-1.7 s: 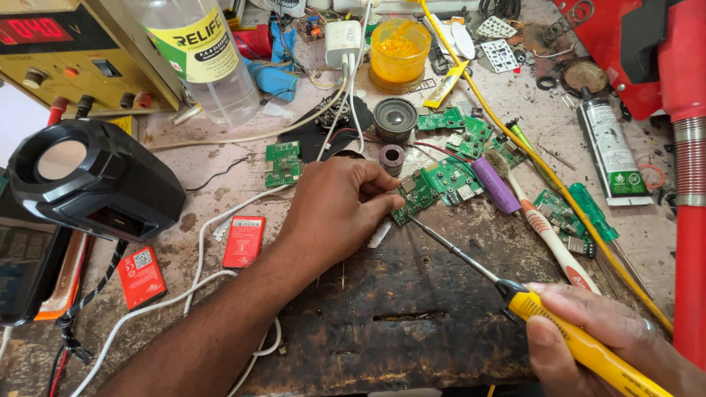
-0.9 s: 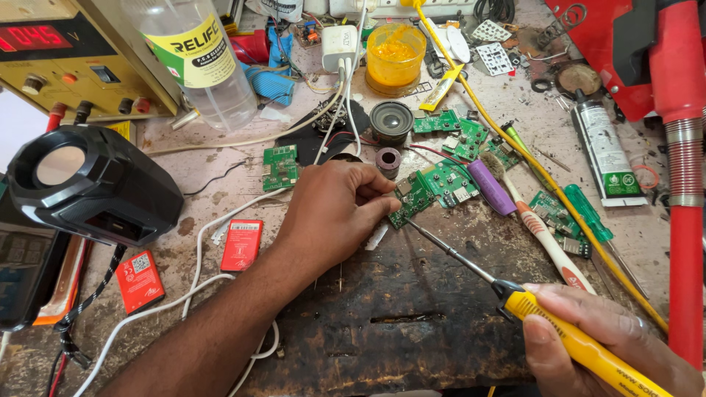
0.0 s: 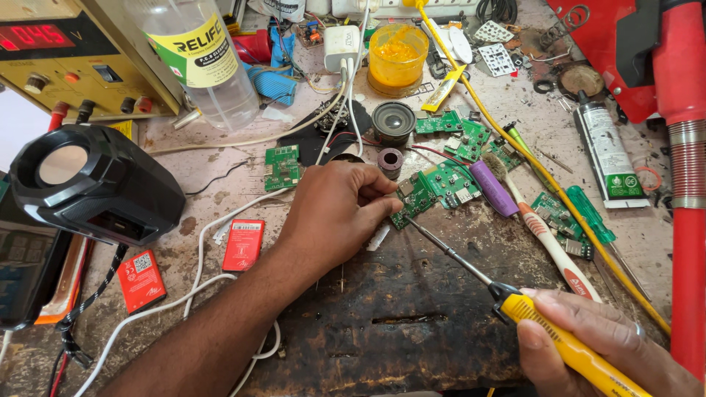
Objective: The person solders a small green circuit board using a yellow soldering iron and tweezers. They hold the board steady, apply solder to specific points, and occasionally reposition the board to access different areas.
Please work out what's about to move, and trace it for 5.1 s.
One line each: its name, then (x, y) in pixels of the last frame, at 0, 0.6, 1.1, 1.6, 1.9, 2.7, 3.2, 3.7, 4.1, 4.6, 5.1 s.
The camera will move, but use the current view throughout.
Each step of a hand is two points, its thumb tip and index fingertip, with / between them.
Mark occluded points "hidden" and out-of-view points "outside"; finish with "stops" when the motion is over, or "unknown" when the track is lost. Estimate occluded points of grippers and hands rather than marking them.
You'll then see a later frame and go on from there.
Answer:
right hand: (531, 323)/(551, 289) (533, 325)/(556, 294) (535, 319)/(558, 294) (542, 321)/(566, 304) (536, 322)/(559, 299) (540, 319)/(562, 300) (542, 314)/(564, 294) (537, 318)/(560, 297) (540, 318)/(566, 299) (535, 319)/(560, 300) (536, 326)/(560, 306)

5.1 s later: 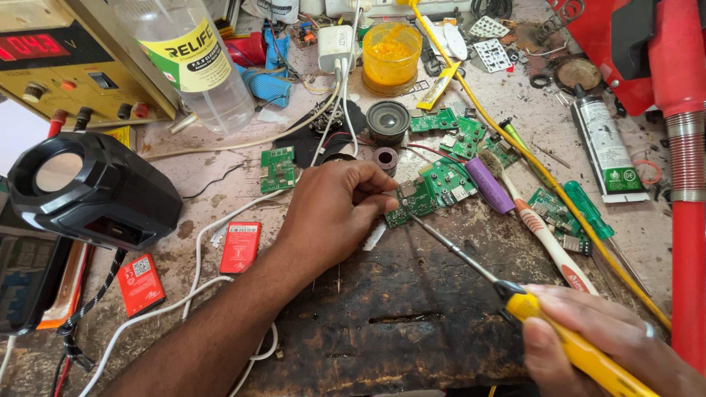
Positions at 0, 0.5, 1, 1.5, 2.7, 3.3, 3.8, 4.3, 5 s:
yellow soldering iron: (528, 309) (545, 305) (537, 308) (538, 308) (539, 309) (544, 310) (545, 312) (542, 311) (526, 313)
right hand: (533, 323)/(557, 303) (557, 312)/(574, 305) (546, 311)/(566, 301) (549, 313)/(568, 303) (551, 314)/(570, 303) (554, 312)/(575, 302) (554, 315)/(577, 302) (554, 317)/(575, 305) (533, 320)/(558, 296)

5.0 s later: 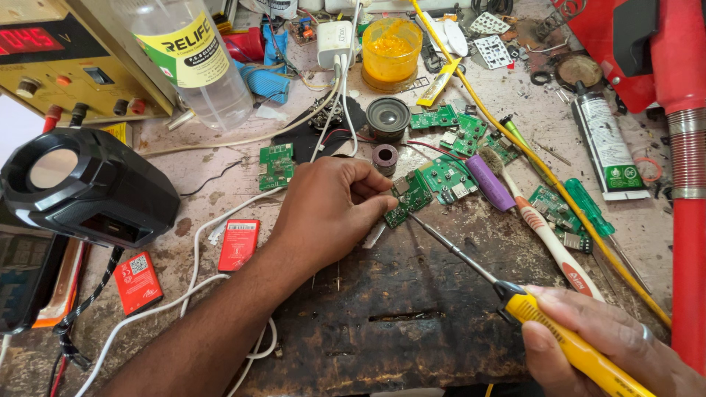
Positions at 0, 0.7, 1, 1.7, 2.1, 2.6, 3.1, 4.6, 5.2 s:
yellow soldering iron: (526, 310) (520, 309) (515, 314) (545, 312) (511, 255) (463, 212) (591, 319) (550, 310) (547, 310)
small green circuit board: (407, 198) (407, 198) (407, 198) (407, 198) (332, 103) (345, 123) (414, 195) (420, 198) (419, 198)
left hand: (391, 203)/(384, 192) (389, 204)/(383, 193) (389, 204)/(383, 193) (389, 203)/(382, 190) (311, 113)/(304, 104) (322, 127)/(315, 119) (398, 202)/(395, 178) (405, 204)/(402, 184) (403, 204)/(402, 184)
right hand: (533, 317)/(558, 293) (526, 296)/(553, 277) (528, 329)/(547, 314) (556, 309)/(579, 293) (521, 252)/(543, 251) (462, 204)/(480, 200) (588, 303)/(591, 287) (566, 316)/(595, 304) (559, 318)/(589, 303)

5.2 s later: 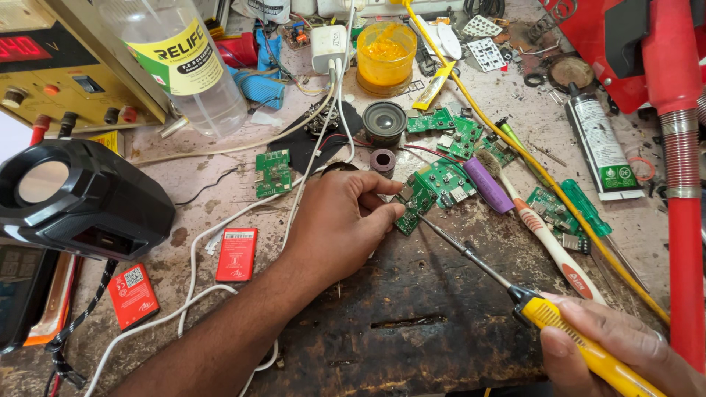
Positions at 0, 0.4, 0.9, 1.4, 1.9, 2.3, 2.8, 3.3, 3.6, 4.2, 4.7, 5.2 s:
yellow soldering iron: (542, 314) (541, 313) (542, 314) (548, 314) (547, 312) (545, 311) (546, 311) (548, 311) (549, 313) (553, 326) (543, 321) (543, 317)
right hand: (554, 322)/(582, 306) (552, 322)/(579, 304) (555, 321)/(582, 303) (561, 315)/(586, 313) (561, 318)/(587, 309) (557, 320)/(580, 311) (561, 317)/(585, 302) (566, 318)/(587, 306) (566, 318)/(587, 309) (568, 333)/(587, 329) (553, 328)/(580, 316) (559, 322)/(582, 307)

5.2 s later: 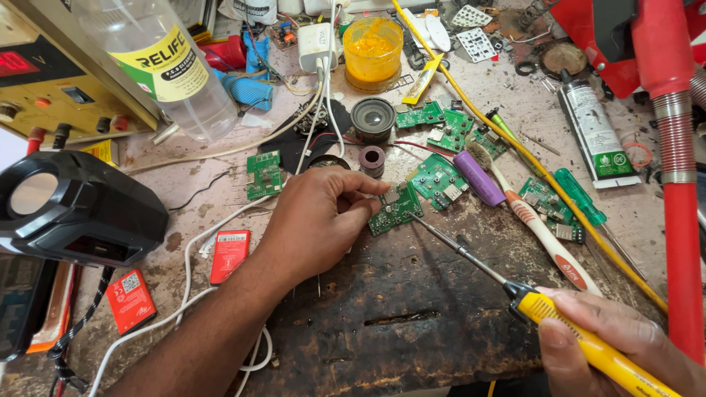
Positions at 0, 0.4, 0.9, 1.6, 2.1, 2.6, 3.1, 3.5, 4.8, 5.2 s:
right hand: (553, 313)/(576, 297) (543, 322)/(563, 308) (548, 321)/(568, 303) (551, 316)/(576, 299) (546, 321)/(567, 303) (545, 319)/(568, 302) (547, 317)/(569, 299) (537, 324)/(558, 303) (549, 318)/(570, 304) (546, 321)/(564, 304)

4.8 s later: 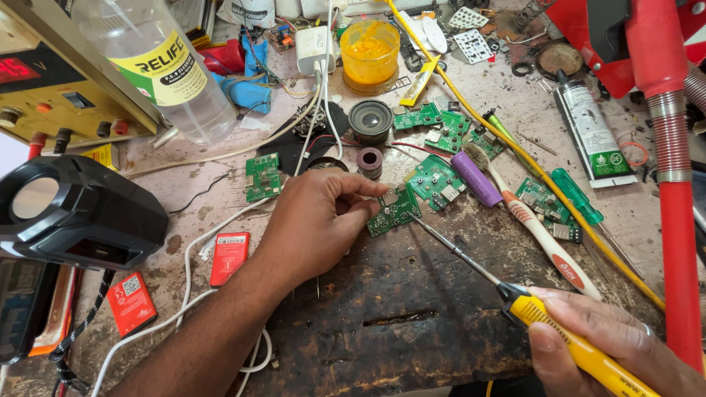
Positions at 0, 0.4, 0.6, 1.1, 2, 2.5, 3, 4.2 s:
right hand: (544, 317)/(565, 302) (542, 320)/(559, 303) (546, 320)/(568, 300) (535, 321)/(554, 303) (545, 320)/(566, 302) (538, 323)/(559, 304) (538, 322)/(554, 304) (532, 320)/(550, 299)

